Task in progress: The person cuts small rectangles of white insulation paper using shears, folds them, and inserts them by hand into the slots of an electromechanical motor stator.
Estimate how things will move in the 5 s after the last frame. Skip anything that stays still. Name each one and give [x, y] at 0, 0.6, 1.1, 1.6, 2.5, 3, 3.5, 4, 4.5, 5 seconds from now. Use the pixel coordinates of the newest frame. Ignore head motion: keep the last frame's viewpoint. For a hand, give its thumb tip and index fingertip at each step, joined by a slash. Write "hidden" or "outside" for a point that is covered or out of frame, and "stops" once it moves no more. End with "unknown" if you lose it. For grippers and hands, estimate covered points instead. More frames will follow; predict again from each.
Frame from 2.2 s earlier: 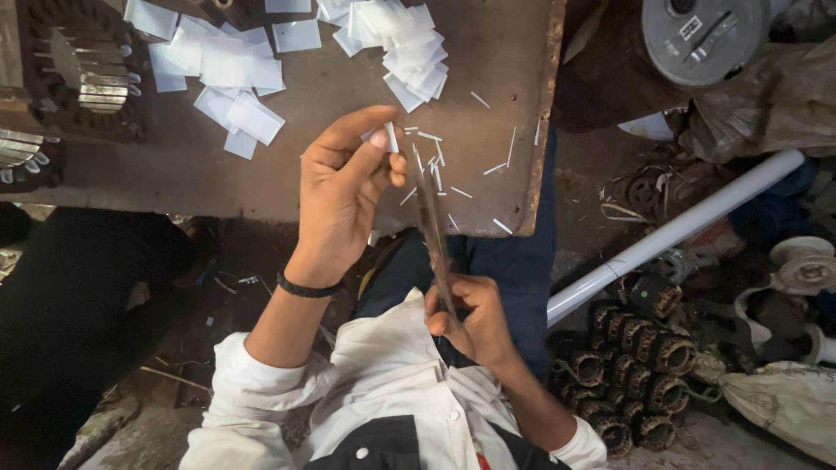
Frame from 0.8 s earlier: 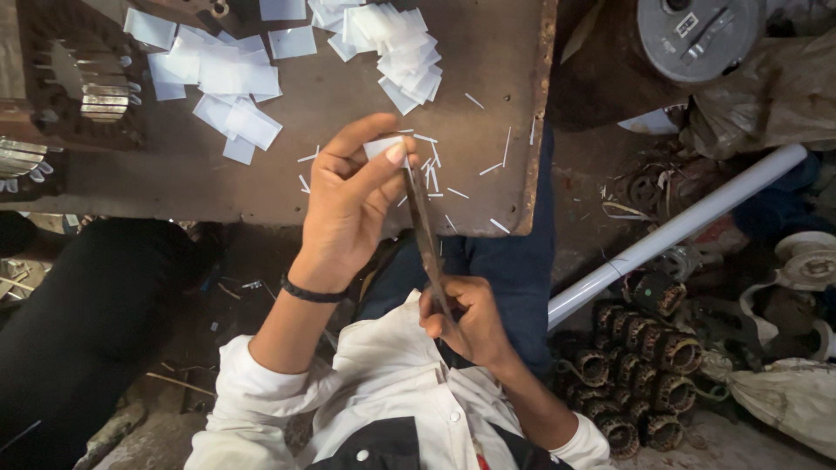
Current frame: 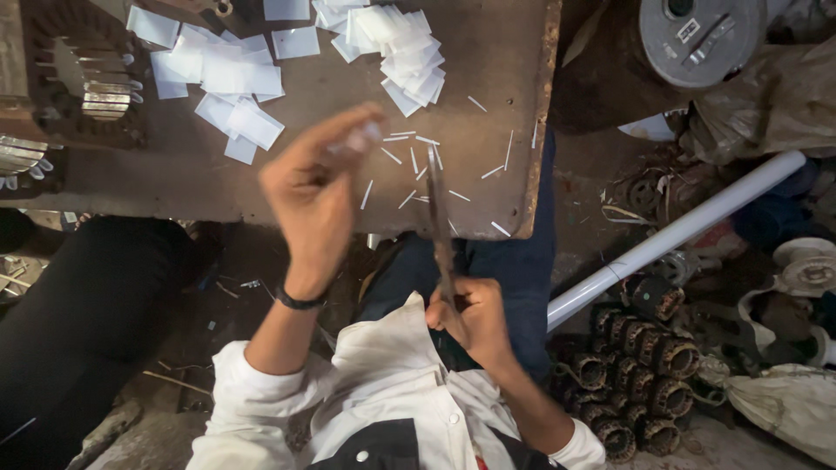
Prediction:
large metal shears: [441, 238] [466, 228] [468, 232] [454, 236] [435, 249] [452, 236] [436, 245] [427, 250] [433, 249] [459, 229]
small white paper rectangle: [295, 43] [333, 102] [395, 238] [366, 156] [398, 168] [381, 162] [388, 155] [388, 160] [397, 173] hidden
left hand: [369, 138]/[366, 118] [375, 145]/[347, 106] [389, 255]/[395, 239] [364, 160]/[371, 133] [408, 172]/[413, 144] [373, 151]/[366, 139] [378, 158]/[386, 134] [398, 164]/[400, 137] [412, 174]/[414, 146] [324, 77]/[299, 22]
right hand: [422, 307]/[437, 317] [441, 293]/[446, 307] [443, 302]/[443, 308] [439, 328]/[443, 311] [427, 332]/[435, 318] [430, 318]/[441, 319] [433, 340]/[437, 324] [433, 345]/[433, 323] [420, 323]/[436, 323] [441, 296]/[446, 310]

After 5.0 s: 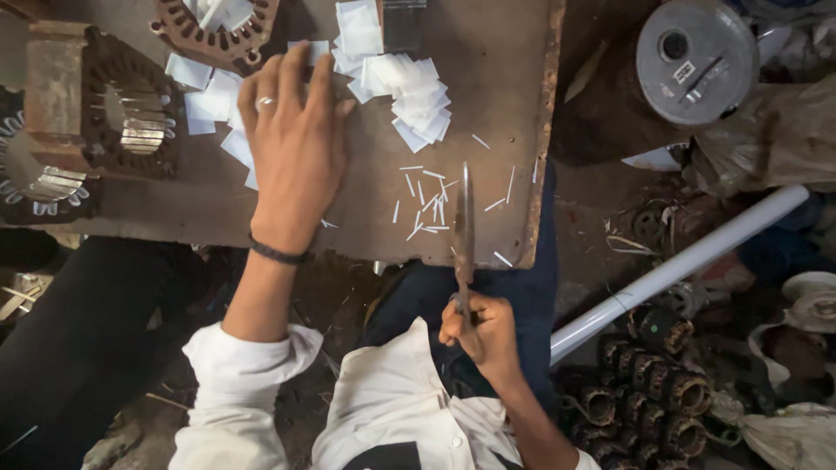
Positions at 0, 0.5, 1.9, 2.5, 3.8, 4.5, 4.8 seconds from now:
large metal shears: [465, 251] [472, 252] [458, 261] [435, 274] [457, 262] [438, 273] [443, 271]
small white paper rectangle: [310, 52] [353, 140] [377, 192] [391, 182] [401, 176] [404, 186] [411, 200]
left hand: [341, 110]/[321, 63] [382, 179]/[369, 128] [379, 191]/[387, 175] [398, 185]/[404, 155] [394, 182]/[403, 153] [410, 191]/[410, 161] [424, 205]/[428, 180]
right hand: [447, 316]/[452, 329] [444, 313]/[453, 327] [431, 332]/[445, 334] [435, 362]/[437, 344] [443, 345]/[453, 332] [442, 362]/[439, 344] [430, 351]/[446, 343]

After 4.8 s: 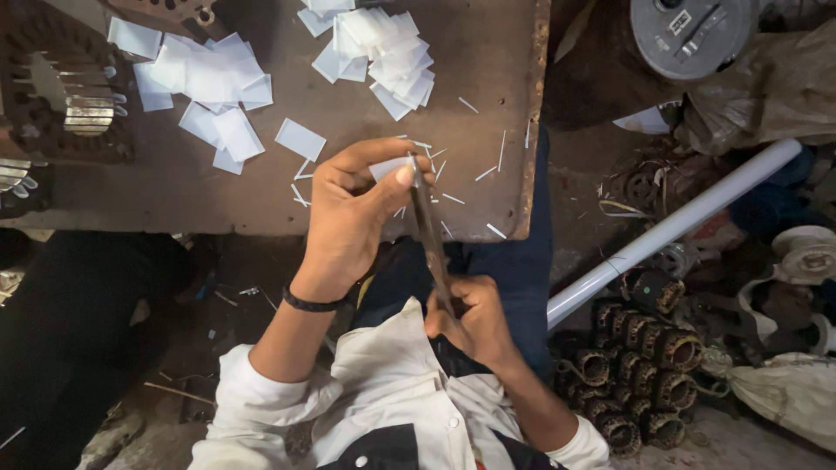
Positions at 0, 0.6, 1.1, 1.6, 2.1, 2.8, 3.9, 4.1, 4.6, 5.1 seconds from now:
large metal shears: [431, 244] [521, 97] [498, 65] stops
rusty motor stator: [55, 85] [55, 85] [55, 85] [55, 85] [55, 85] [55, 85] [55, 85] [55, 85] outside [32, 130]
small white paper rectangle: [392, 170] [412, 191] [442, 202] [435, 212] [419, 208] [430, 188] [421, 189] [415, 189] [403, 188] [403, 186]
loose pile of white papers: [209, 86] [209, 86] [209, 86] [209, 86] [209, 86] [215, 84] [267, 92] stops
left hand: [406, 174]/[409, 147] [401, 196]/[389, 176] [416, 209]/[411, 202] [416, 219]/[416, 203] [403, 212]/[408, 207] [282, 118]/[163, 55] [279, 108]/[239, 69] [18, 165]/outside [34, 92]/outside [89, 122]/outside
right hand: [420, 328]/[437, 318] [519, 161]/[532, 154] [443, 210]/[459, 187] [458, 203]/[457, 201] [426, 212]/[416, 188] [430, 193]/[438, 169] [430, 190]/[435, 175] [426, 191]/[431, 178] [415, 193]/[421, 177] [416, 188]/[420, 177]

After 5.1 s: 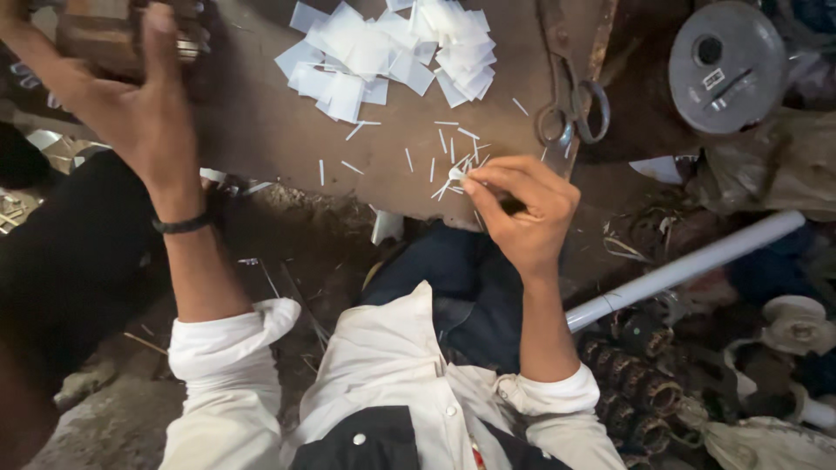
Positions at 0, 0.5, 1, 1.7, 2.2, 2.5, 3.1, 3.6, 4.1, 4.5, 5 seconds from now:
rusty motor stator: [124, 37] [359, 134] [420, 148] [413, 149] [403, 139] [395, 133] [335, 218] [199, 107] [201, 103] [205, 102] [210, 101]
small white paper rectangle: [457, 174] [445, 179] [447, 186] [450, 197] [433, 187] hidden hidden hidden hidden hidden hidden
loose pile of white papers: [346, 55] [346, 55] [346, 55] [346, 55] [346, 55] [346, 55] [346, 55] [329, 61] [349, 67] [400, 115] [413, 124]
left hand: [171, 44]/outside [372, 154]/[222, 54] [483, 172]/[415, 99] [467, 167]/[408, 104] [445, 154]/[393, 92] [438, 154]/[389, 89] [300, 230]/[259, 155] [153, 141]/[99, 91] [156, 140]/[135, 90] [158, 139]/[143, 90] [163, 129]/[159, 103]
right hand: [468, 179]/[476, 169] [457, 188]/[465, 176] [448, 191]/[464, 182] [436, 202]/[454, 178] [436, 188]/[455, 156] [417, 171]/[453, 136] [426, 160]/[438, 138] [319, 113]/[302, 55] [301, 129]/[277, 76] [377, 172]/[350, 143] [458, 113]/[456, 76]

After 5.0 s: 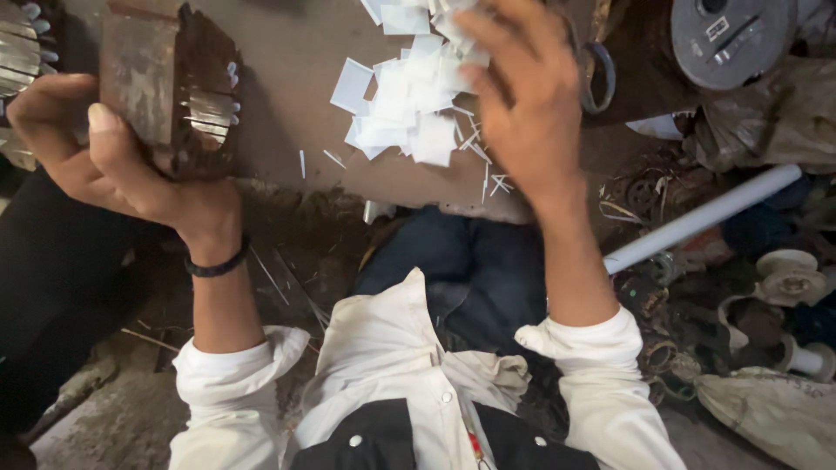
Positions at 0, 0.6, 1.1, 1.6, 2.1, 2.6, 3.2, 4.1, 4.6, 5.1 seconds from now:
rusty motor stator: [167, 89] [226, 75] [246, 71] [246, 71] [246, 71] [246, 71] [246, 71] [243, 60] [323, 128] [319, 132]
small white paper rectangle: hidden [440, 173] [453, 185] [494, 169] [534, 137] [514, 175] [492, 219] [493, 175] [381, 161] [366, 149]
loose pile of white papers: [398, 102] [398, 102] [398, 102] [422, 88] [452, 55] [431, 58] stops
left hand: [111, 130]/[104, 97] [172, 111]/[160, 60] [231, 119]/[171, 92] [467, 165]/[452, 72] [505, 128]/[486, 9] [507, 191]/[503, 163] [471, 218]/[480, 213] [198, 81]/[188, 33] [260, 145]/[287, 120] [246, 145]/[283, 124]
right hand: [452, 86]/[447, 43] [463, 92]/[462, 61] [439, 214]/[450, 203] [512, 164]/[523, 160] [552, 137]/[563, 121] [526, 159]/[547, 150] [517, 206]/[510, 202] [502, 179]/[514, 167] [394, 164]/[400, 153] [371, 157]/[380, 138]

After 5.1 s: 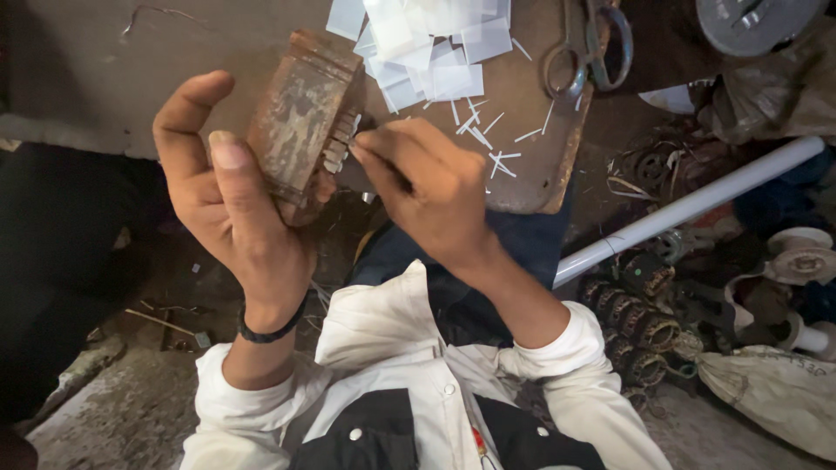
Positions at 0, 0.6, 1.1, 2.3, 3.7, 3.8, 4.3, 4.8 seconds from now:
rusty motor stator: [303, 124] [295, 125] [289, 136] [299, 111] [299, 111] [299, 111] [298, 109] [297, 102]
small white paper rectangle: hidden hidden hidden [488, 227] [443, 224] [444, 217] [378, 169] [340, 120]
left hand: [218, 145]/[263, 117] [197, 139]/[218, 99] [200, 158]/[225, 110] [467, 236]/[460, 218] [329, 229]/[309, 208] [238, 223]/[213, 176] [255, 98]/[260, 161] [251, 92]/[256, 111]
right hand: [362, 150]/[371, 129] [369, 148]/[381, 117] [425, 114]/[446, 79] [503, 213]/[501, 209] [466, 215]/[459, 207] [460, 209]/[463, 199] [397, 172]/[402, 159] [357, 134]/[367, 120]

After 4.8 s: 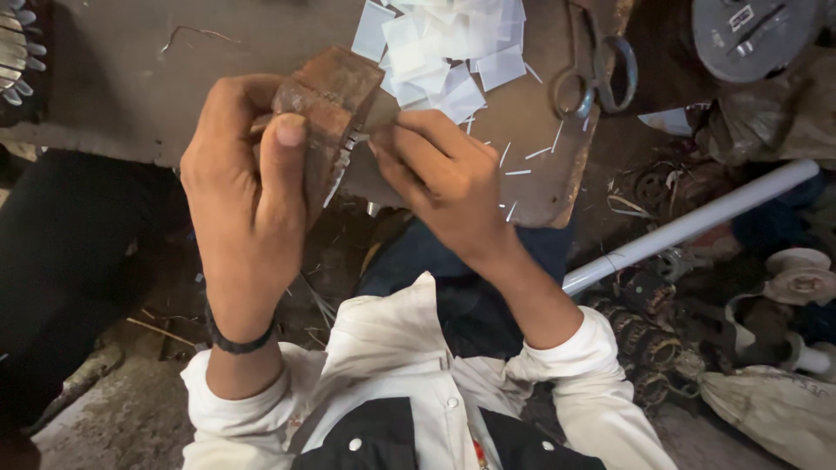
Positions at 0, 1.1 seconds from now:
left hand: [289, 113]/[287, 129] [291, 111]/[271, 71]
right hand: [377, 151]/[387, 138] [412, 127]/[433, 102]

